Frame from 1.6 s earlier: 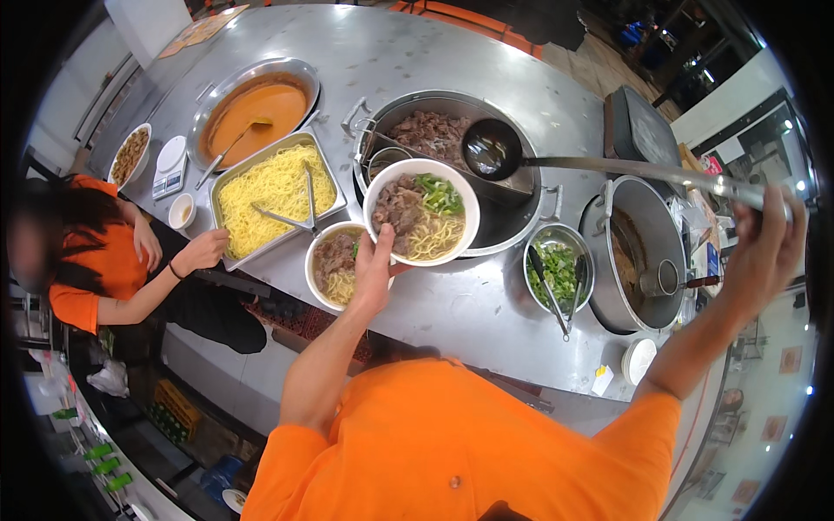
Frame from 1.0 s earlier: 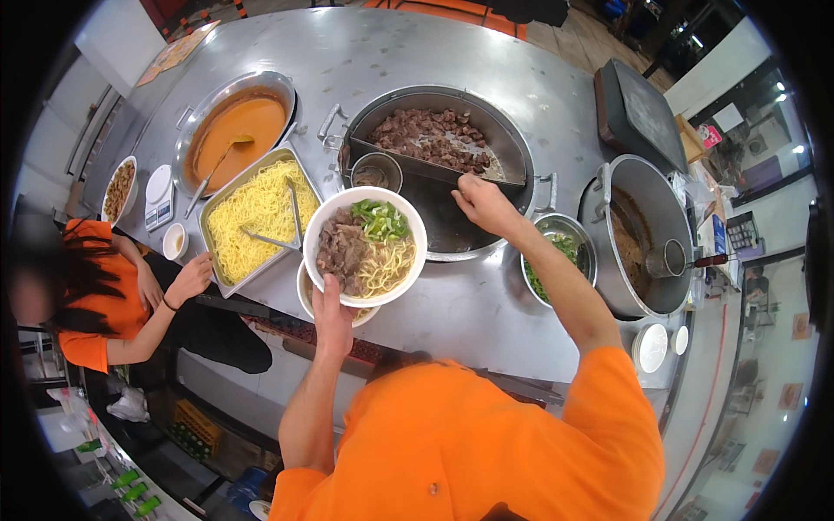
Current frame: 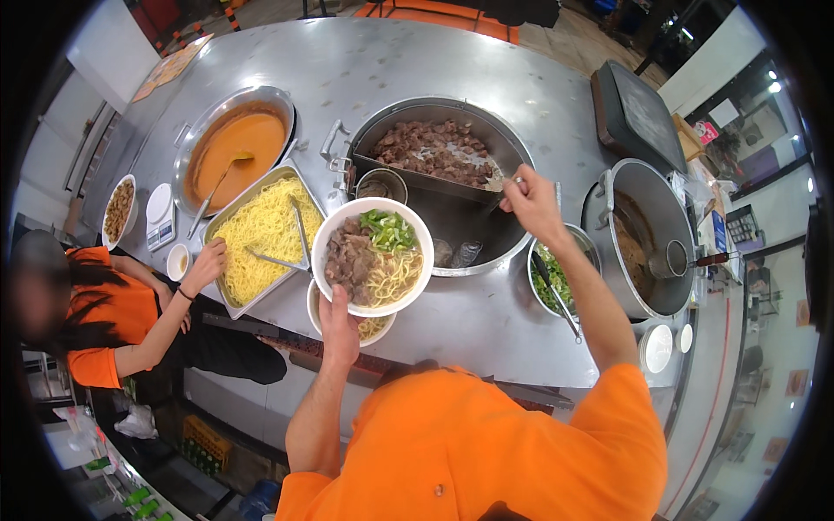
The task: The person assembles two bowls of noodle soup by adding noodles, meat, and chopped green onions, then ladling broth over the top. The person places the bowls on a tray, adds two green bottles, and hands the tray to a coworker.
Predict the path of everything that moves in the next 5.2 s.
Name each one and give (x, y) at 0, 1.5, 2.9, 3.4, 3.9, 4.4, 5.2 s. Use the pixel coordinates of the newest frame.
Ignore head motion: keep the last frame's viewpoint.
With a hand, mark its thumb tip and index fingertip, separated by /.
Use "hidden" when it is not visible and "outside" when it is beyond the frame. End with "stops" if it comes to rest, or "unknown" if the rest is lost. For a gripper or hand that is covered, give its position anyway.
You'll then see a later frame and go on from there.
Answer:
white bowl of noodle soup: (373, 257) (431, 237) (426, 208) (385, 219) (390, 218) (389, 223) (413, 252)
long steel ladle: (487, 219) (510, 178) (549, 168) (521, 210) (463, 239) (461, 234) (627, 158)
left hand: (335, 285)/(336, 269) (396, 249)/(398, 241) (385, 223)/(397, 221) (342, 239)/(355, 233) (345, 239)/(356, 230) (346, 247)/(355, 237) (374, 272)/(383, 263)
right hand: (504, 180)/(513, 192) (644, 146)/(716, 214) (728, 338)/(740, 341) (575, 166)/(583, 176) (460, 221)/(470, 219) (465, 218)/(476, 219) (743, 85)/(748, 113)

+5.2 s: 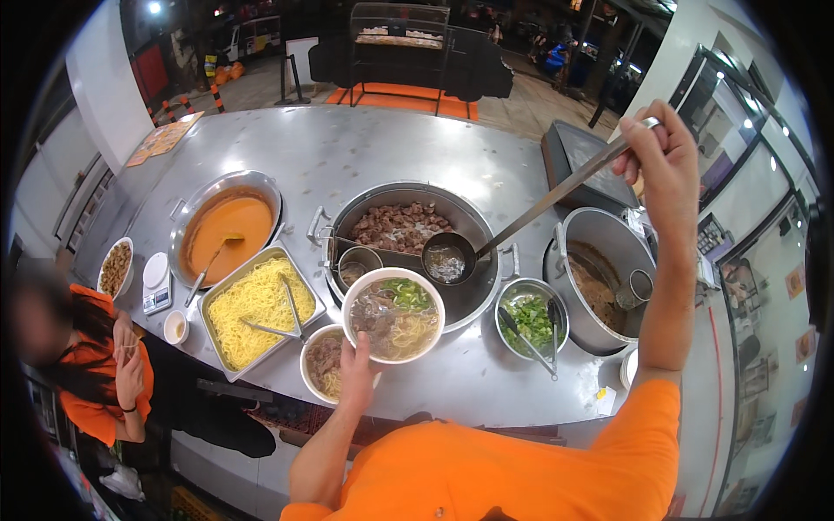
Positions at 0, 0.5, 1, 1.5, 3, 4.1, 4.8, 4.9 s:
white bowl of noodle soup: (394, 315) (401, 306) (397, 302) (417, 327) (429, 383) stops
long steel ladle: (541, 206) (504, 279) (471, 332) (418, 322) (443, 327) (427, 330) stops
left hand: (361, 333)/(368, 327) (372, 318)/(377, 315) (374, 307)/(379, 307) (402, 325)/(397, 317) (403, 391)/(396, 385) (331, 453)/(333, 456) (366, 463)/(363, 463) (376, 466)/(373, 465)
right hand: (624, 117)/(634, 137) (607, 289)/(655, 319) (544, 474)/(585, 491) (432, 371)/(460, 375) (463, 304)/(475, 316) (460, 331)/(472, 345) (536, 469)/(548, 454) (528, 467)/(539, 449)

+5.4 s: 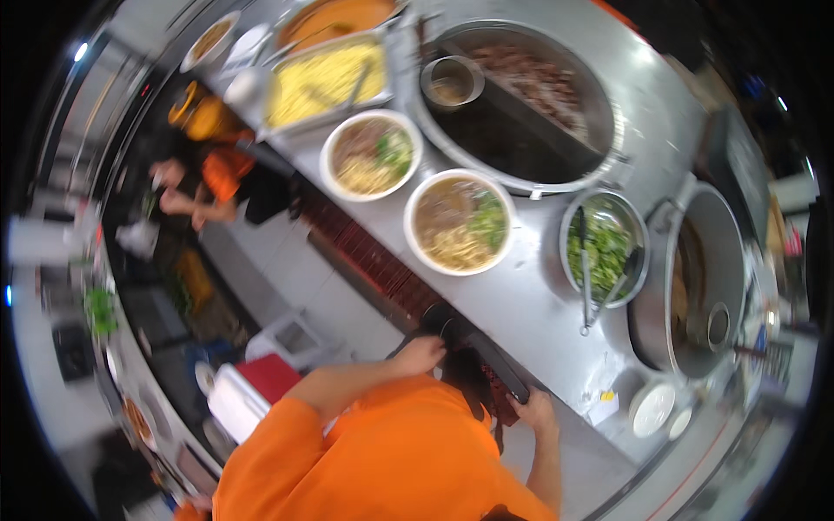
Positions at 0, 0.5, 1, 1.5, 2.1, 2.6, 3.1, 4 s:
dark gray serving tray: (750, 169) (750, 169) (750, 169) (750, 169) (749, 168) (694, 99) (650, 107) (654, 111)
black cabinet door: (495, 365) (481, 351) (435, 339) (421, 267) hidden hidden hidden hidden
left hand: (442, 352)/(441, 344) (437, 376)/(434, 368) (411, 357)/(380, 333) (392, 269)/(379, 235) (371, 287)/(353, 272) (337, 305)/(328, 293) (389, 246)/(389, 234) (421, 216)/(422, 198)
right hand: (513, 396)/(525, 381) (501, 386)/(515, 368) (385, 342)/(386, 341) (484, 439)/(476, 403) (729, 180)/(733, 167) (682, 111)/(676, 98) (635, 149)/(630, 140) (525, 224)/(506, 230)

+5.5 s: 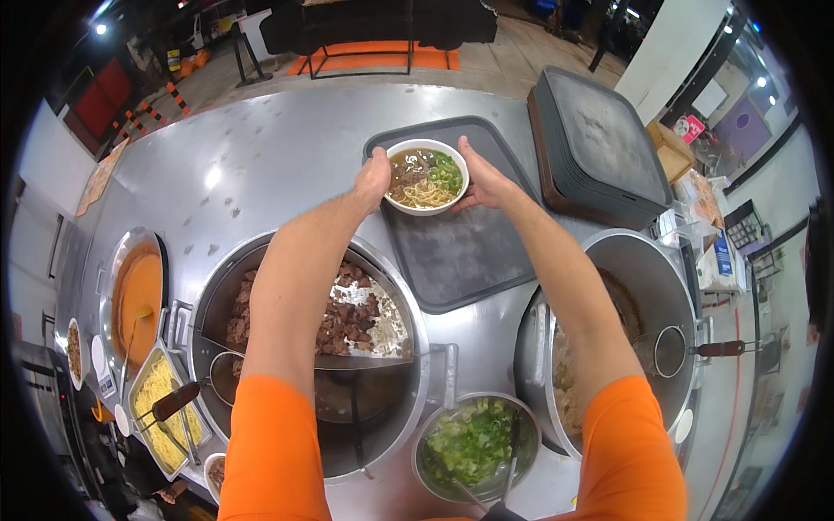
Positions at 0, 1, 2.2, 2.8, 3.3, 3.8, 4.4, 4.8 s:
white bowl of noodle soup: hidden (248, 472) (414, 364) (511, 207) (498, 191) (530, 215) stops
left hand: (375, 148)/(376, 161) (215, 477)/(226, 462) (321, 350)/(344, 344) (473, 192)/(468, 204) (480, 208)/(474, 209) outside outside outside
right hand: (460, 134)/(446, 155) (283, 476)/(295, 457) (513, 314)/(471, 320) (555, 163)/(539, 188) (533, 165)/(532, 166) outside outside outside

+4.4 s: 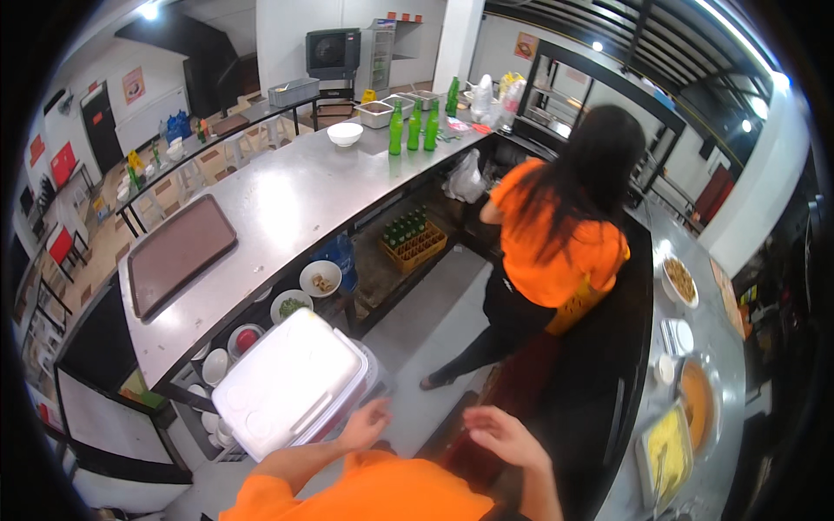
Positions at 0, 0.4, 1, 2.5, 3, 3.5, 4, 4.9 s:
left hand: (382, 417)/(385, 399) (375, 270)/(358, 245) (397, 141)/(374, 134) unknown
right hand: (473, 430)/(470, 413) (426, 209)/(430, 206) (396, 144)/(411, 136) unknown

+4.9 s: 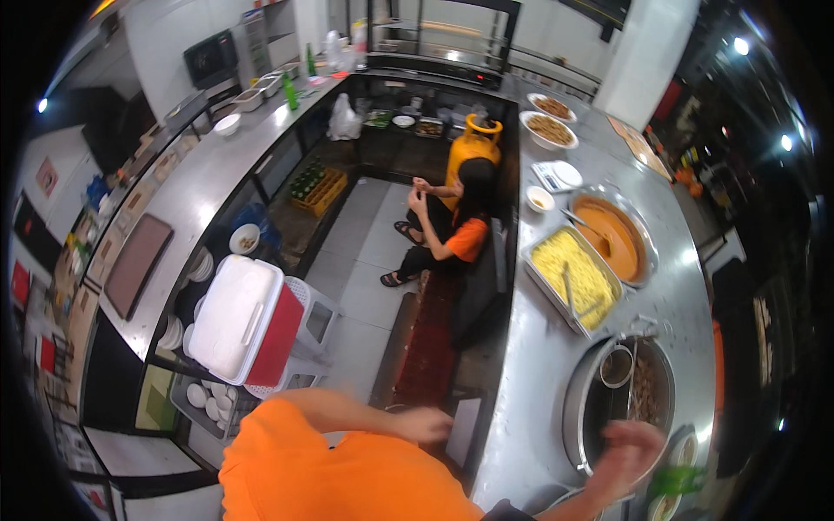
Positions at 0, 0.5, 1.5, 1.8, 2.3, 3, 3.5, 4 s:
green glass bottle: (291, 91) (291, 91) (285, 98) (245, 161) (280, 425) (660, 483) (666, 479) (655, 478)
left hand: (439, 435)/(449, 428) (316, 299)/(320, 292) (351, 290)/(348, 291) (354, 295)/(353, 300) (429, 375)/(430, 383) (475, 349)/(462, 346) (468, 350)/(459, 347) (485, 367)/(460, 354)
right hand: (629, 448)/(634, 435) (350, 224)/(352, 219) (277, 97)/(281, 82) (249, 166)/(239, 161) (300, 413)/(280, 447) (656, 474)/(665, 490) stops

